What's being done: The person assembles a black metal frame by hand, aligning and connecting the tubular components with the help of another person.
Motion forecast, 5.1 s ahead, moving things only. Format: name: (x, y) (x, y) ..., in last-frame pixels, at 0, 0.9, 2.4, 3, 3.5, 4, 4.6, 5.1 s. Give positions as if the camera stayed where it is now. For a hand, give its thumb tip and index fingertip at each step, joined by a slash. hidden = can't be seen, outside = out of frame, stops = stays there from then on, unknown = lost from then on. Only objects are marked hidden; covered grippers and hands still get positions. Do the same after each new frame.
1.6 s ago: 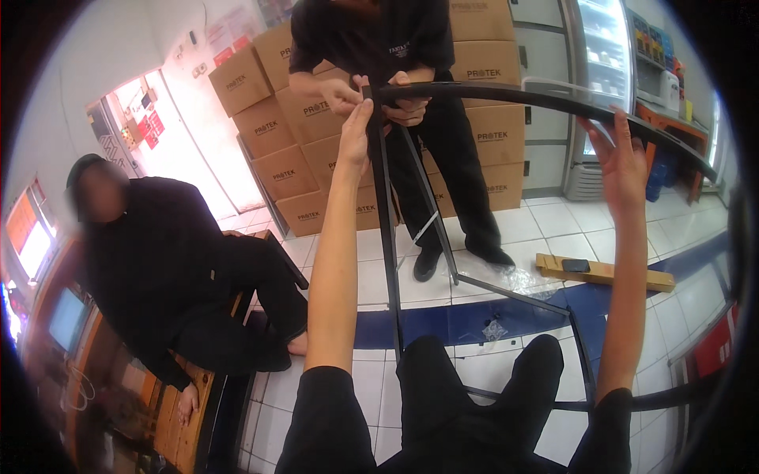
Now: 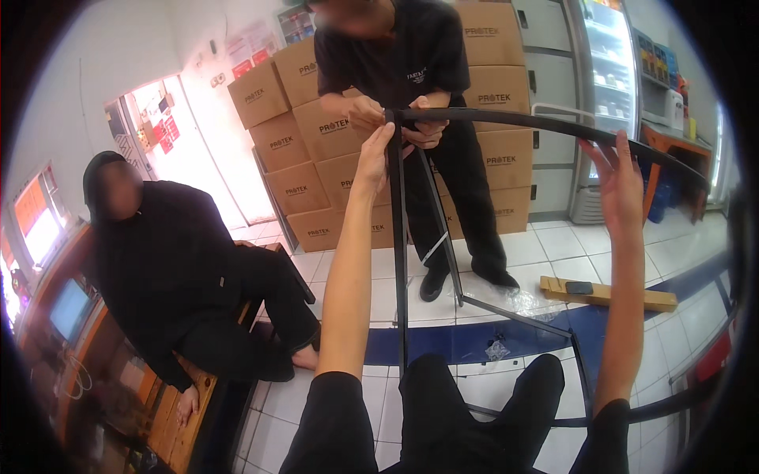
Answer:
black tubular metal frame: (477, 322) (475, 324) (479, 323) (476, 323) (472, 322) (458, 335) (455, 339) (467, 330)
black crossbar with silver handle: (567, 127) (564, 123) (567, 125) (564, 125) (547, 114) (570, 103) (581, 104) (577, 135)
left hand: (389, 124)/(402, 126) (392, 124)/(405, 128) (394, 123)/(407, 125) (388, 124)/(403, 124) (392, 120)/(405, 119) (411, 121)/(416, 120) (420, 134)/(408, 114) (409, 125)/(406, 131)
right hand: (623, 137)/(610, 133) (624, 133)/(608, 132) (626, 134)/(609, 136) (625, 135)/(608, 135) (635, 131)/(616, 124) (647, 124)/(629, 117) (659, 142)/(632, 131) (537, 342)/(541, 324)

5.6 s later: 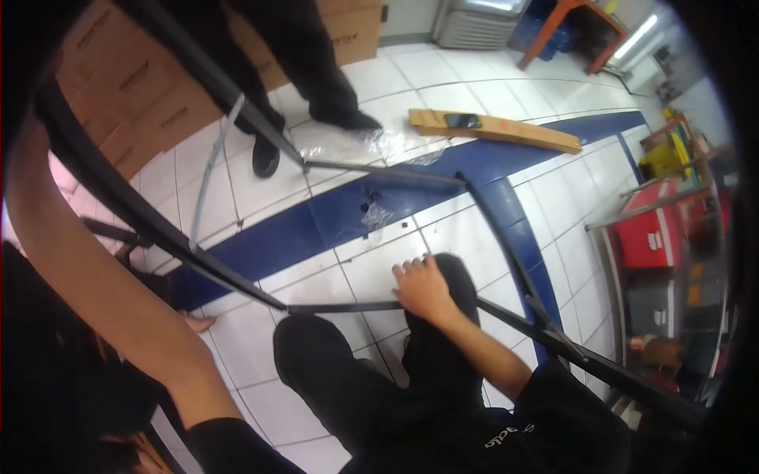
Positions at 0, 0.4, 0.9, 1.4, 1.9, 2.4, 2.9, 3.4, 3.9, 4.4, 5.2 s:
black tubular metal frame: (374, 231) (280, 115) (526, 321) (424, 308) (558, 291) (619, 318) (691, 166) hidden hidden hidden (707, 185)
black crossbar with silver handle: outside (577, 9) (577, 9) (577, 9) (577, 9) (577, 9) (577, 9) (577, 9) (592, 24) outside outside
right hand: (398, 290)/(402, 270) (396, 358)/(402, 343) outside (530, 458)/(542, 424) outside/(508, 460) (588, 409)/(575, 425) (698, 278)/(694, 302) (715, 163)/(727, 187) (711, 150)/(717, 171) (706, 129)/(717, 155) (701, 117)/(709, 147)

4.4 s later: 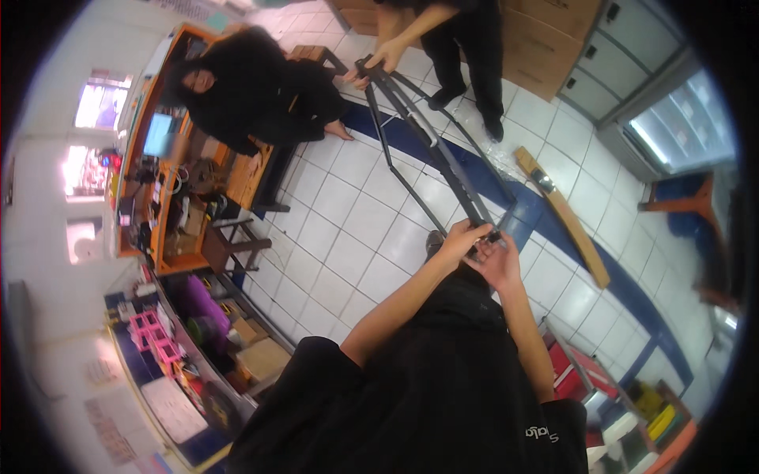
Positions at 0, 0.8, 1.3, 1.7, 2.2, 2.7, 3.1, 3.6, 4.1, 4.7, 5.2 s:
black tubular metal frame: (433, 172) (412, 180) (414, 176) (424, 167) (426, 164) (429, 164) (429, 160) (427, 157) (443, 162) (460, 162) (458, 160)
black crossbar with silver handle: (431, 145) (439, 139) (444, 133) (443, 138) (447, 136) (437, 136) (433, 136) (432, 138) (430, 146) (426, 155) (425, 151)
left hand: (488, 226)/(487, 230) (493, 223)/(489, 230) (494, 231)/(493, 218) (496, 248)/(491, 234) (500, 242)/(493, 229) (499, 241)/(490, 233) (497, 242)/(489, 233) (494, 242)/(487, 235) (491, 246)/(483, 235) (485, 249)/(479, 241) (486, 250)/(479, 241)
right hand: (503, 232)/(490, 238) (510, 229)/(493, 234) (515, 222)/(502, 231) (507, 224)/(497, 237) (510, 224)/(498, 235) (509, 207)/(512, 216) (477, 207)/(476, 204) (479, 213)/(473, 207) (474, 218)/(467, 210) (470, 220)/(465, 215) (470, 221)/(466, 217)

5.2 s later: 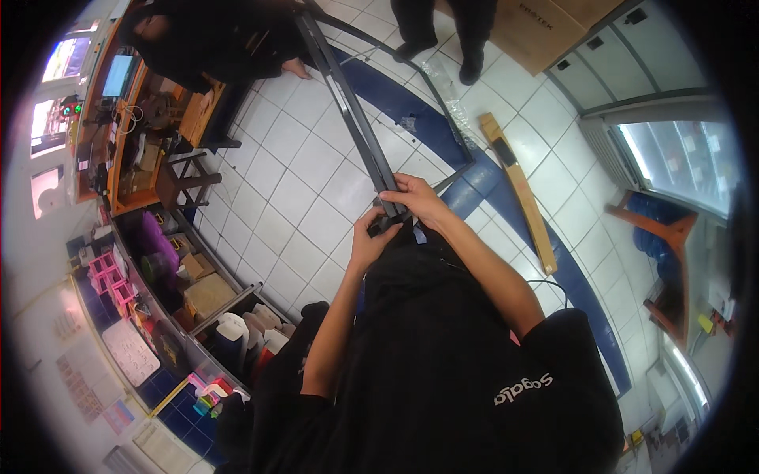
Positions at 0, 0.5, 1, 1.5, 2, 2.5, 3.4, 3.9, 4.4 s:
black tubular metal frame: (385, 124) (374, 135) (352, 142) (344, 144) (337, 145) (335, 154) (343, 170) stops
black crossbar with silver handle: (353, 109) (355, 114) (364, 116) (360, 99) (364, 96) (368, 99) (365, 98) stops
left hand: (400, 226)/(394, 215) (403, 224)/(396, 214) (412, 222)/(403, 208) (417, 221)/(411, 206) (420, 219)/(413, 202) (422, 216)/(413, 202) stops
right hand: (383, 195)/(382, 188) (386, 193)/(382, 184) (397, 189)/(392, 178) (407, 186)/(401, 176) (410, 181)/(404, 171) (414, 178)/(410, 170) (420, 176)/(421, 172) stops

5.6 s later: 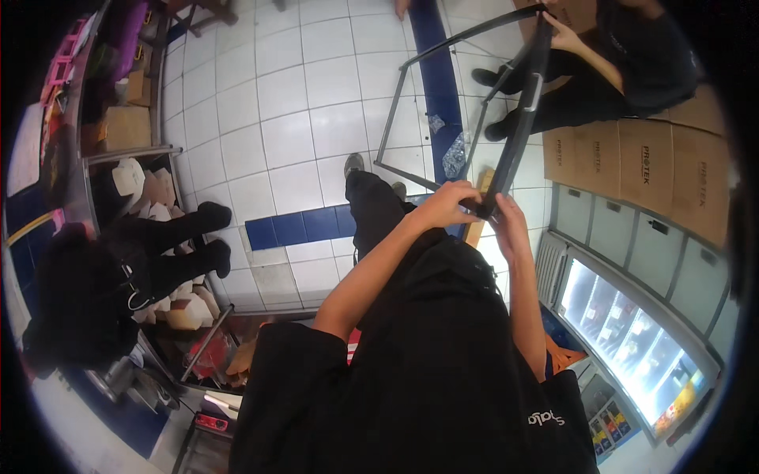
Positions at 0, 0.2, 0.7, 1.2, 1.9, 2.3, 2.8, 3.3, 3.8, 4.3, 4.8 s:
black tubular metal frame: (448, 116) (454, 115) (463, 112) (466, 109) (455, 104) (450, 107) (469, 109) (458, 104) stops
black crossbar with silver handle: (527, 109) (527, 109) (527, 108) (526, 107) (519, 107) (514, 118) (519, 121) (519, 114) (521, 110) stops
left hand: (479, 222)/(477, 205) (478, 223)/(475, 205) (472, 223)/(470, 207) (473, 222)/(469, 207) (471, 219)/(467, 204) (468, 222)/(466, 207) (470, 223)/(465, 210) (465, 219)/(464, 204) stops
right hand: (500, 195)/(495, 194) (500, 197)/(497, 198) (497, 199)/(492, 199) (496, 198)/(493, 199) (493, 194)/(488, 193) (489, 199)/(484, 197) (488, 200)/(484, 199) (487, 198)/(483, 197) stops

